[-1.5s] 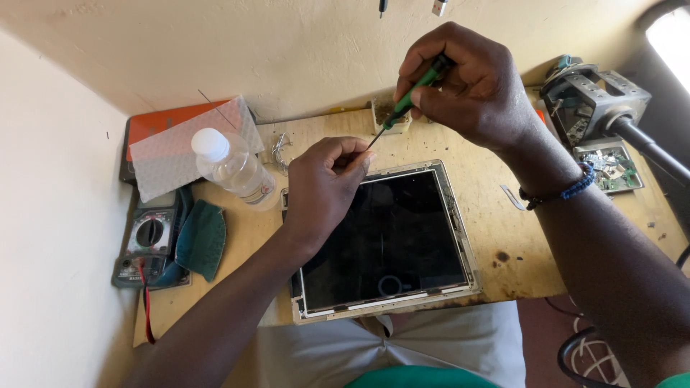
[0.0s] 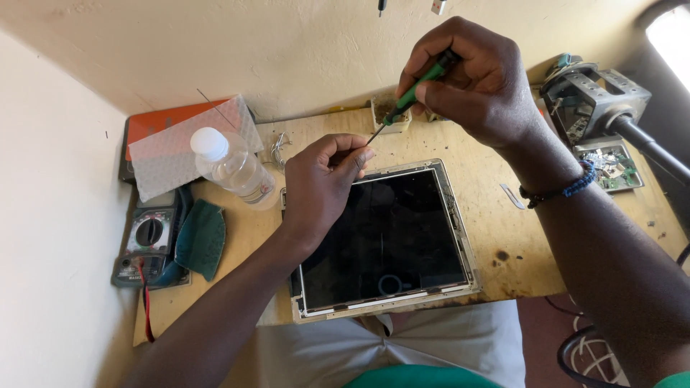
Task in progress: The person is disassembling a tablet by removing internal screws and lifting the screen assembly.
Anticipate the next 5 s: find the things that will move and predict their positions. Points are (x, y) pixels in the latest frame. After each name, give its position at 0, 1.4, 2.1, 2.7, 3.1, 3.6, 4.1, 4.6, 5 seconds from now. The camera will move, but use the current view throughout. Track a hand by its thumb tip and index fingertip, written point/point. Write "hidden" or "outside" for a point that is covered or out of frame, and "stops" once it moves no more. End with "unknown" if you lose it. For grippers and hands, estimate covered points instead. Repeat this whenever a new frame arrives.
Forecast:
green and black precision screwdriver: (412, 94) (422, 97) (438, 121) (436, 120) (438, 120) (437, 120) (436, 121) (429, 121) (421, 126)
left hand: (369, 150)/(368, 147) (367, 157)/(368, 149) (393, 185)/(395, 175) (399, 192)/(406, 176) (399, 191)/(406, 176) (400, 192)/(406, 177) (400, 191)/(406, 177) (396, 182)/(390, 168) (393, 178)/(387, 174)
right hand: (419, 85)/(413, 73) (427, 94)/(413, 86) (437, 115)/(420, 123) (435, 117)/(419, 124) (437, 120)/(422, 128) (438, 118)/(421, 127) (437, 121)/(422, 129) (434, 117)/(414, 124) (423, 120)/(406, 125)

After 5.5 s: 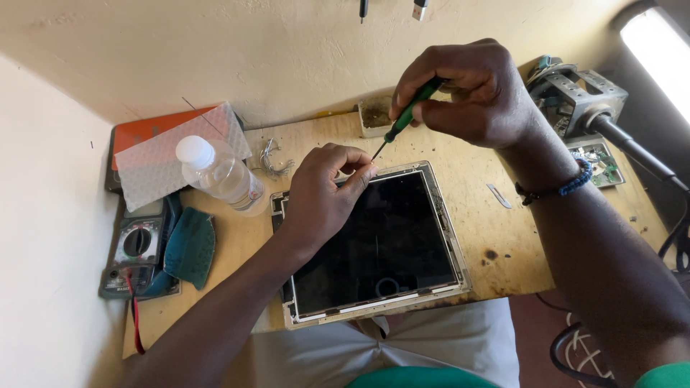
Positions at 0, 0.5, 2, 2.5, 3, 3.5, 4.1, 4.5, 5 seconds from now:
green and black precision screwdriver: (408, 114) (408, 117) (421, 115) (416, 126) stops
left hand: (375, 171)/(370, 168) (375, 171)/(370, 166) (375, 177)/(372, 173) (380, 185)/(377, 177) stops
right hand: (412, 106)/(398, 104) (412, 111)/(398, 107) (411, 116)/(405, 118) (410, 130)/(406, 138) stops

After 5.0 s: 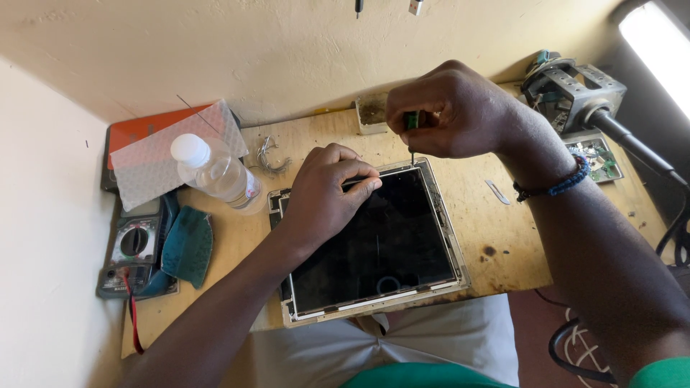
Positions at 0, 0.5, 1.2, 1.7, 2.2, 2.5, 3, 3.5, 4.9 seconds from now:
green and black precision screwdriver: (411, 124) (411, 124) (413, 122) (415, 128) (416, 127) (417, 127) (421, 125) stops

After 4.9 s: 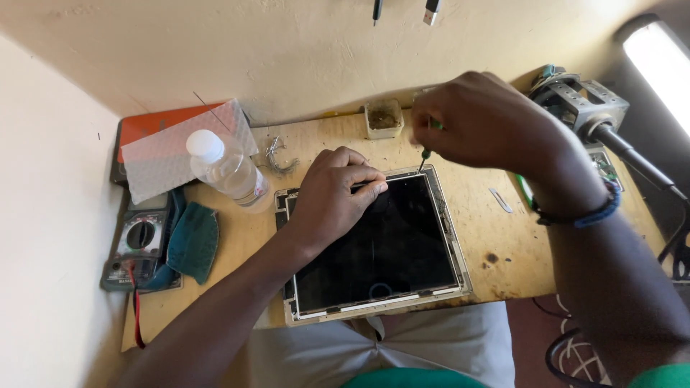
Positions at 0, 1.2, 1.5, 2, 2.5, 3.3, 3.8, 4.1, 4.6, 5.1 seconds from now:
green and black precision screwdriver: (433, 129) (429, 89) (336, 128) (314, 145) (352, 116) (412, 89) (419, 89) (412, 91) stops
opened tablet with black screen: (372, 246) (372, 246) (382, 249) (382, 250) (392, 246) (411, 239) stops
left hand: (386, 187)/(384, 177) (390, 185)/(387, 178) (387, 182)/(388, 187) (379, 181)/(379, 190) (398, 180)/(400, 181) (389, 198)/(377, 172) (364, 155)/(359, 143) (361, 145)/(356, 134) (361, 144)/(358, 136) (357, 147)/(356, 143)
right hand: (420, 130)/(420, 135) (398, 104)/(408, 105) (331, 137)/(323, 125) (315, 150)/(301, 144) (345, 125)/(341, 111) (413, 97)/(424, 59) (428, 97)/(436, 68) (422, 101)/(436, 75) (422, 101)/(440, 75) (420, 104)/(434, 79)

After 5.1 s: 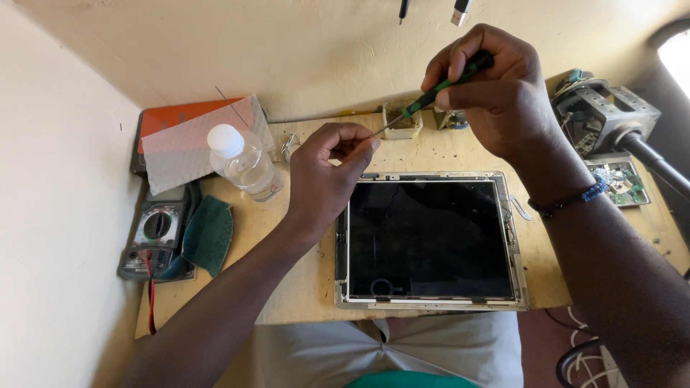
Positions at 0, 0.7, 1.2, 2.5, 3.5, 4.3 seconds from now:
green and black precision screwdriver: (433, 93) (432, 98) (433, 103) (370, 137) (367, 140) hidden
left hand: (375, 144)/(373, 141) (377, 147)/(373, 146) (378, 150)/(375, 148) (337, 171)/(358, 172) (345, 174)/(356, 176) (340, 173)/(340, 188)
right hand: (441, 102)/(458, 77) (438, 110)/(457, 82) (440, 114)/(453, 90) (369, 141)/(353, 99) (356, 140)/(365, 138) (338, 148)/(352, 142)

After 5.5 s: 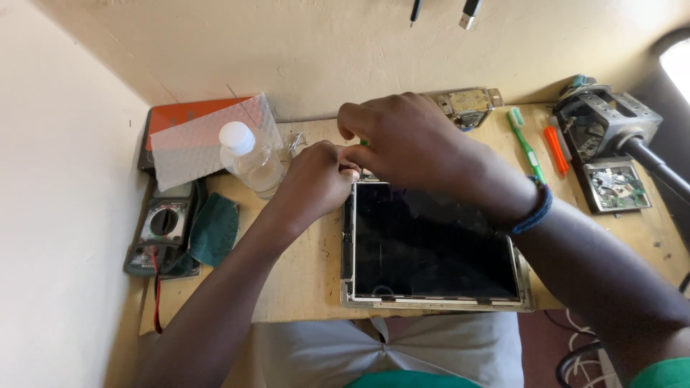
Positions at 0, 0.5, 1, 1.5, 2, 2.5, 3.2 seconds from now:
green and black precision screwdriver: (364, 142) (547, 86) (522, 173) stops
opened tablet with black screen: (433, 240) (433, 240) (433, 240) (433, 240) (422, 230) (429, 193) (445, 108)
left hand: (350, 175)/(352, 181) (362, 169)/(378, 167) (382, 179)/(395, 174) (401, 177)/(411, 171) (385, 169)/(393, 161) (396, 126)/(401, 109) (320, 95)/(314, 143)
right hand: (346, 152)/(352, 137) (547, 81)/(564, 87) (506, 154)/(510, 148) (504, 140)/(502, 135) (465, 136)/(452, 128) (476, 116)/(463, 107) (585, 19)/(544, 58)

